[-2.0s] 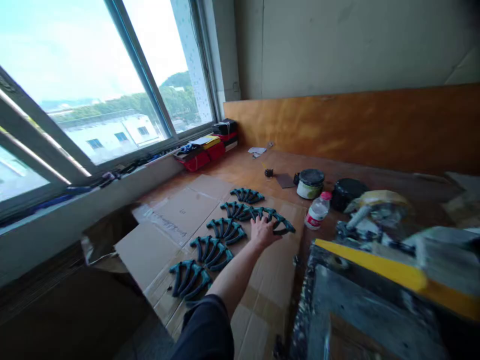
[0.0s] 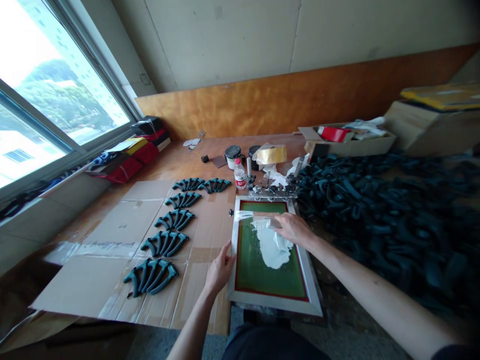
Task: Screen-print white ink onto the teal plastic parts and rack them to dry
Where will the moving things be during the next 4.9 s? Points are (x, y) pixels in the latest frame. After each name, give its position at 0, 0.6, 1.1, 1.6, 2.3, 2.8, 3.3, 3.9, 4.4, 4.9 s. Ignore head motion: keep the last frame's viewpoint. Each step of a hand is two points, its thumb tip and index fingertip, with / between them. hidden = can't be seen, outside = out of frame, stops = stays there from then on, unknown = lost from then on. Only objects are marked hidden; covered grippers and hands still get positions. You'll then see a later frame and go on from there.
green screen-printing frame with yellow edge: (270, 252) (270, 251) (271, 253) (280, 182) (281, 181) (281, 181) (275, 244) (269, 251) (270, 252) (282, 178)
small squeegee: (276, 223) (278, 248) (275, 215) hidden hidden hidden (280, 202) (281, 260) (276, 224) hidden
teal plastic handle: hidden hidden hidden (278, 247) (219, 230) (223, 236) stops
left hand: (233, 255)/(231, 242) (233, 254)/(232, 246) (233, 251)/(229, 240) (213, 188)/(225, 189) (225, 233)/(223, 241) (224, 200)/(227, 204) (223, 229)/(231, 227) (232, 251)/(231, 241) (234, 248)/(229, 238) (214, 186)/(227, 188)
right hand: (275, 227)/(276, 224) (285, 251)/(282, 255) (274, 221)/(267, 204) (288, 244)/(294, 246) (366, 253)/(364, 252) (286, 247)/(287, 245) unknown

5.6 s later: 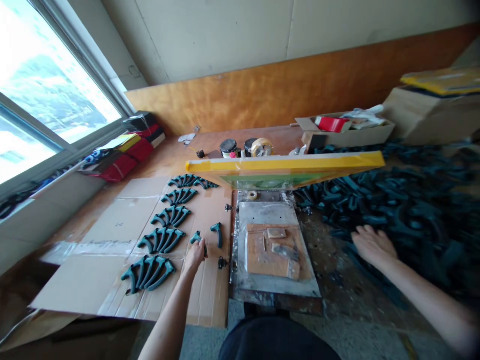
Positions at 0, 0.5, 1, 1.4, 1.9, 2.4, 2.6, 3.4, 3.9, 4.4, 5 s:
green screen-printing frame with yellow edge: (276, 171) (276, 171) (274, 241) (266, 245) (266, 244) (274, 213) (277, 169) (283, 171) (283, 171) (273, 236) (266, 245)
small squeegee: hidden hidden (275, 195) (270, 234) (274, 257) (266, 190) (266, 190) (266, 190) (266, 190) (266, 190) (270, 250)
teal plastic handle: hidden (279, 241) hidden hidden hidden (267, 249) (272, 242) (193, 246) (207, 243) (203, 245) (192, 249)
left hand: (204, 238)/(208, 247) (211, 210)/(215, 225) (217, 227)/(225, 225) (229, 247)/(226, 235) (230, 247)/(227, 238) (206, 203)/(220, 204) (206, 179)/(219, 181) (200, 239)/(206, 251) (211, 219)/(213, 228) (216, 220)/(224, 220) (229, 246)/(226, 235)
right hand: (355, 234)/(348, 237) (287, 242)/(277, 233) (303, 215)/(297, 208) (277, 237)/(275, 239) (278, 255)/(275, 256) (297, 199)/(298, 202) (283, 239)/(290, 241) (342, 243)/(352, 254) (294, 240)/(288, 236) (302, 224)/(296, 221) (280, 246)/(278, 251)

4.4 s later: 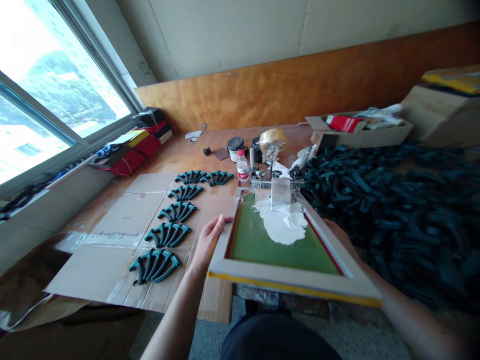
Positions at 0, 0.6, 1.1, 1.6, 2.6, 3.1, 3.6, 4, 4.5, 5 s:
green screen-printing frame with yellow edge: (281, 235) (273, 243) (272, 244) (284, 205) (294, 170) (294, 170) (274, 244) (270, 243) (271, 244) (280, 232)
small squeegee: (281, 193) (280, 248) (288, 251) (281, 178) (281, 178) (281, 178) (281, 178) (278, 229) (281, 255) (278, 191)
teal plastic handle: hidden hidden hidden (284, 241) (199, 248) stops
left hand: (224, 217)/(232, 217) (235, 243)/(232, 232) (236, 242)/(233, 231) unknown
right hand: (311, 225)/(304, 222) (288, 246)/(285, 250) (288, 249)/(282, 251) (306, 205)/(307, 205) (347, 234)/(344, 234) (277, 244)/(270, 237) (310, 219)/(305, 214) (280, 233)/(280, 234) (286, 254)/(278, 254) (302, 186)/(302, 178)

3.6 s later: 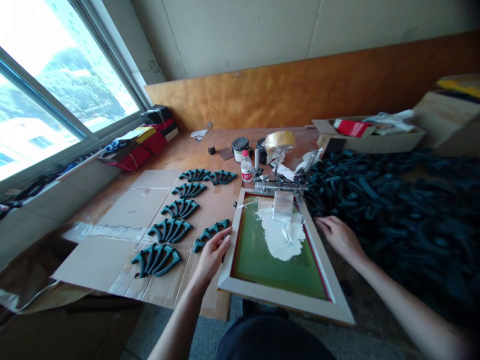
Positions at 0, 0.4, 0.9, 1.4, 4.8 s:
green screen-printing frame with yellow edge: (276, 245) (272, 245) (272, 246) (282, 233) (303, 182)
small squeegee: (283, 205) (280, 231) (282, 257) (282, 193) (282, 193)
left hand: (230, 236)/(231, 230) (235, 247)/(232, 235) (236, 247)/(233, 237) (221, 215)/(232, 217) (233, 213)/(232, 209)
right hand: (313, 223)/(308, 218) (282, 235)/(282, 236) (288, 256)/(279, 256) (306, 189)/(307, 181) (297, 239)/(296, 234)

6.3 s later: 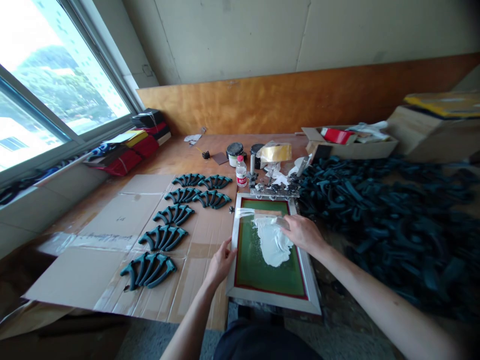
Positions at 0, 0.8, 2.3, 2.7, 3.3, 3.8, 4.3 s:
green screen-printing frame with yellow edge: (270, 249) (270, 249) (295, 176) (295, 176) (279, 243) (270, 247) (271, 248)
small squeegee: (283, 224) (281, 260) hidden hidden (277, 203) (276, 242) (282, 259)
teal plastic handle: hidden hidden (355, 254) (330, 239) hidden hidden hidden
right hand: (283, 226)/(283, 225) (286, 258)/(279, 260) (357, 260)/(364, 268) (326, 244)/(326, 242) unknown

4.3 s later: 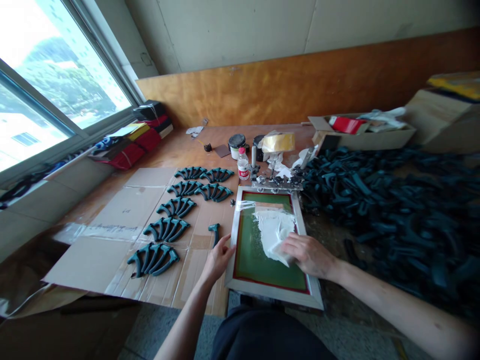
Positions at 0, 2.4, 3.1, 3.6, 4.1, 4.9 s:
green screen-printing frame with yellow edge: (270, 242) (277, 240) (270, 241) (274, 243) (292, 169) (277, 170)
small squeegee: (282, 253) (278, 196) (285, 242) (276, 207) hidden hidden
teal plastic handle: hidden hidden hidden hidden (279, 239) (197, 241)
left hand: (234, 245)/(232, 235) (228, 226)/(233, 225) (234, 244)/(231, 232) (233, 237)/(229, 225) (222, 178)/(231, 181) (203, 240)/(203, 251)
right hand: (286, 248)/(278, 251) (312, 223)/(303, 218) (290, 246)/(286, 251) (279, 210)/(273, 195) (288, 237)/(294, 238) (365, 251)/(366, 252)

